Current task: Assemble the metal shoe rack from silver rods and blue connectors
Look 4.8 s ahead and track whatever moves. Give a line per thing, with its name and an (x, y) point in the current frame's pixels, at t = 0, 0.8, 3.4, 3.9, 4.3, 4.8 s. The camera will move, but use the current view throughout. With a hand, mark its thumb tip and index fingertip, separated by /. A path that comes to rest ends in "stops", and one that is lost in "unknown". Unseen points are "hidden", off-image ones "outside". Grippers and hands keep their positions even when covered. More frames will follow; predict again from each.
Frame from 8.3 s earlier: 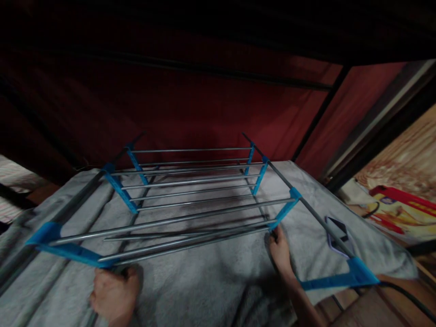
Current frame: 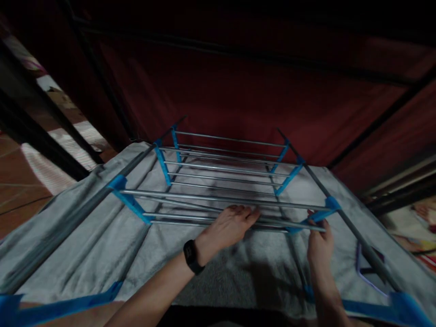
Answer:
silver metal rod: (228, 212) (234, 202) (221, 207) stops
left hand: (244, 222)/(259, 214) (241, 211)/(255, 205) (122, 204)/(134, 202) unknown
right hand: (310, 221)/(309, 214) (309, 221)/(310, 210) (167, 208)/(164, 205) (164, 211)/(161, 211) unknown

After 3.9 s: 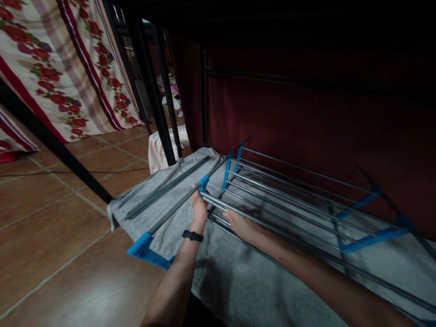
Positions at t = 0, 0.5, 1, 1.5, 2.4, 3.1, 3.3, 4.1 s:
silver metal rod: (272, 229) (270, 229) (272, 229) (272, 231) (272, 231) (279, 235) (278, 234) (279, 238)

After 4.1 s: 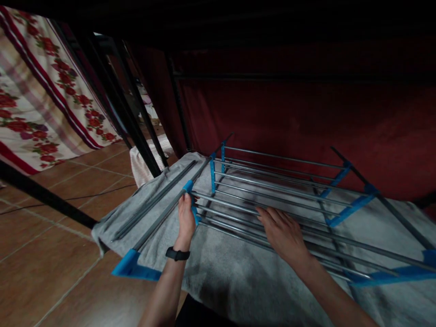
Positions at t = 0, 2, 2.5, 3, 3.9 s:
metal shoe rack with blue connectors: (267, 207) (275, 192) stops
silver metal rod: (266, 227) (276, 222) (276, 222) (272, 219) (271, 220)
left hand: (187, 193)/(194, 195) (252, 221)/(257, 214) (273, 217)/(284, 214) (270, 215)/(283, 212) (273, 217)/(281, 213)
right hand: (262, 218)/(256, 211) (293, 225)/(292, 221) (396, 286)/(397, 275) (404, 265)/(411, 248) (406, 270)/(408, 248)

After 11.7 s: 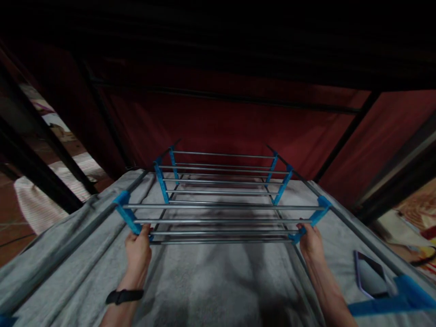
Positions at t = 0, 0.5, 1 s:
metal shoe rack with blue connectors: (221, 198) (225, 208) (223, 205)
left hand: (149, 224)/(147, 230) (157, 224)/(157, 227) outside
right hand: (300, 222)/(303, 225) (297, 224)/(296, 226) (238, 258)/(232, 255)

